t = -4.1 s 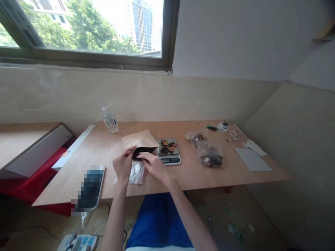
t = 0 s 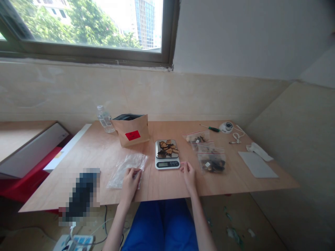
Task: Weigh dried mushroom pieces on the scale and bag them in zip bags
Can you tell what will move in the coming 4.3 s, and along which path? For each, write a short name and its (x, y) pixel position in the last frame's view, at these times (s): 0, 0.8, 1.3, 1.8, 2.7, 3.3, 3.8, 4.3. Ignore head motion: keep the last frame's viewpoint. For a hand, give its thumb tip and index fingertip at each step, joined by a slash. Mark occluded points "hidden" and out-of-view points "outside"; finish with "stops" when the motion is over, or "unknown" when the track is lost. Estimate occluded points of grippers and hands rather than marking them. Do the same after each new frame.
brown paper pouch with red label: (131, 130) (138, 141) (138, 146) (137, 145) (130, 130) stops
left hand: (141, 172)/(141, 173) (130, 146)/(130, 145) (135, 157)/(136, 154) (132, 156)/(133, 153) (163, 157)/(164, 157) (152, 150)/(153, 150) (156, 150)/(159, 150) (146, 159)/(149, 155)
right hand: (185, 162)/(181, 165) (142, 162)/(132, 154) unknown

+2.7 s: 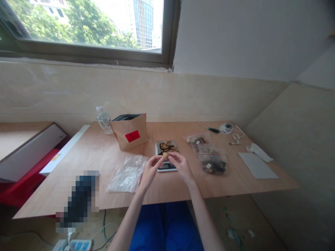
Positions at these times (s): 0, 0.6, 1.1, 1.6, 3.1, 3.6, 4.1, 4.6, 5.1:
clear zip bag: (128, 174) (128, 174) (128, 174) (128, 174) (131, 172) (135, 174) (129, 172) stops
left hand: (164, 159)/(165, 159) (152, 152)/(153, 152) (157, 151)/(160, 151) (146, 161)/(149, 157) (139, 181)/(138, 182) (145, 187)/(144, 178) (139, 182)/(136, 177) stops
right hand: (169, 157)/(166, 154) (171, 140)/(170, 139) (176, 153)/(176, 150) (184, 152)/(182, 150) (153, 182)/(151, 175) (150, 178)/(144, 179) (156, 151)/(156, 149) (159, 146)/(158, 148) (170, 143)/(167, 145)

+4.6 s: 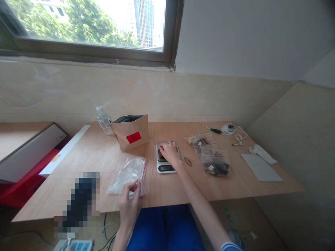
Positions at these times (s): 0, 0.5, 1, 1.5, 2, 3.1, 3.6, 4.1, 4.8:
clear zip bag: (130, 177) (130, 177) (131, 178) (130, 177) (131, 178) (131, 178) (129, 178) (132, 179) (135, 186)
oval dried mushroom slice: (188, 162) (185, 158) (181, 155) (178, 152) (182, 156) (188, 161) (170, 152) hidden hidden
right hand: (160, 147)/(159, 149) (172, 145)/(168, 146) (163, 151)/(162, 150) (179, 152)/(177, 152) (184, 159)/(181, 155) (188, 158)/(187, 157) (168, 151)/(168, 147) (145, 186)/(142, 183) (148, 185)/(149, 188)

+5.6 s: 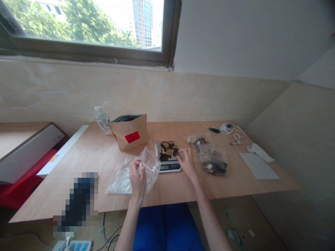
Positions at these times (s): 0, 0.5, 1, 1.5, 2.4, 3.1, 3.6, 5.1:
clear zip bag: (144, 173) (149, 172) (150, 170) (151, 170) (151, 171) (152, 172) (154, 172) (155, 172)
bunch of dried mushroom pieces: (168, 150) (168, 150) (166, 149) (168, 149) (167, 147) (168, 147) (167, 148) (156, 158)
left hand: (140, 164)/(142, 165) (144, 163)/(147, 163) (145, 162)/(148, 161) (145, 163)/(149, 162) (145, 164)/(148, 163) (144, 164)/(148, 163) (147, 165)/(150, 164) (148, 165)/(150, 164)
right hand: (179, 156)/(178, 151) (180, 152)/(178, 151) (165, 155)/(166, 147) (172, 154)/(171, 151) (161, 151)/(161, 149) (169, 154)/(167, 153) (160, 162)/(156, 160) (155, 154)/(154, 156)

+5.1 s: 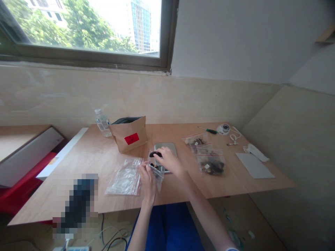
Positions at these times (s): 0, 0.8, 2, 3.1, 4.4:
clear zip bag: (154, 172) (154, 173) (167, 174) (166, 176) (163, 175)
bunch of dried mushroom pieces: (155, 158) (155, 170) (168, 177) (167, 177) (163, 178)
left hand: (147, 166)/(149, 164) (145, 171)/(147, 170) (153, 168)/(154, 168) (155, 169)/(156, 168) (157, 171)/(157, 170)
right hand: (154, 154)/(153, 156) (161, 166)/(160, 156) (181, 166)/(178, 166) (173, 166)/(174, 157) (161, 166)/(160, 170)

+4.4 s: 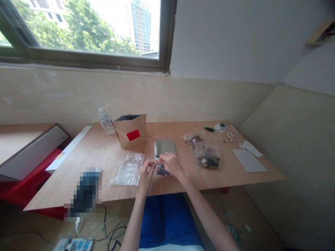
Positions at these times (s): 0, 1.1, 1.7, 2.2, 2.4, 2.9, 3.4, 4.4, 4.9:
brown paper pouch with red label: (131, 131) (131, 131) (131, 131) (131, 131) (131, 131) (131, 131) (131, 131) (138, 144) (141, 147)
clear zip bag: (162, 168) (160, 168) (161, 168) (162, 169) (163, 170) (179, 174) (208, 163) stops
bunch of dried mushroom pieces: (162, 171) (160, 170) (161, 170) (163, 171) (164, 172) (180, 178) (208, 166) stops
left hand: (156, 163)/(157, 163) (156, 163)/(156, 163) (153, 164)/(154, 164) (153, 164)/(153, 164) (150, 164)/(153, 165) (164, 165)/(168, 168) (161, 156)/(161, 154) (134, 150)/(135, 148) (141, 159)/(144, 155)
right hand: (160, 160)/(160, 164) (160, 160)/(160, 164) (163, 162)/(163, 165) (168, 163)/(167, 165) (175, 162)/(171, 165) (190, 164)/(188, 165) (218, 161)/(223, 155) (142, 160)/(138, 160) (128, 158)/(129, 151)

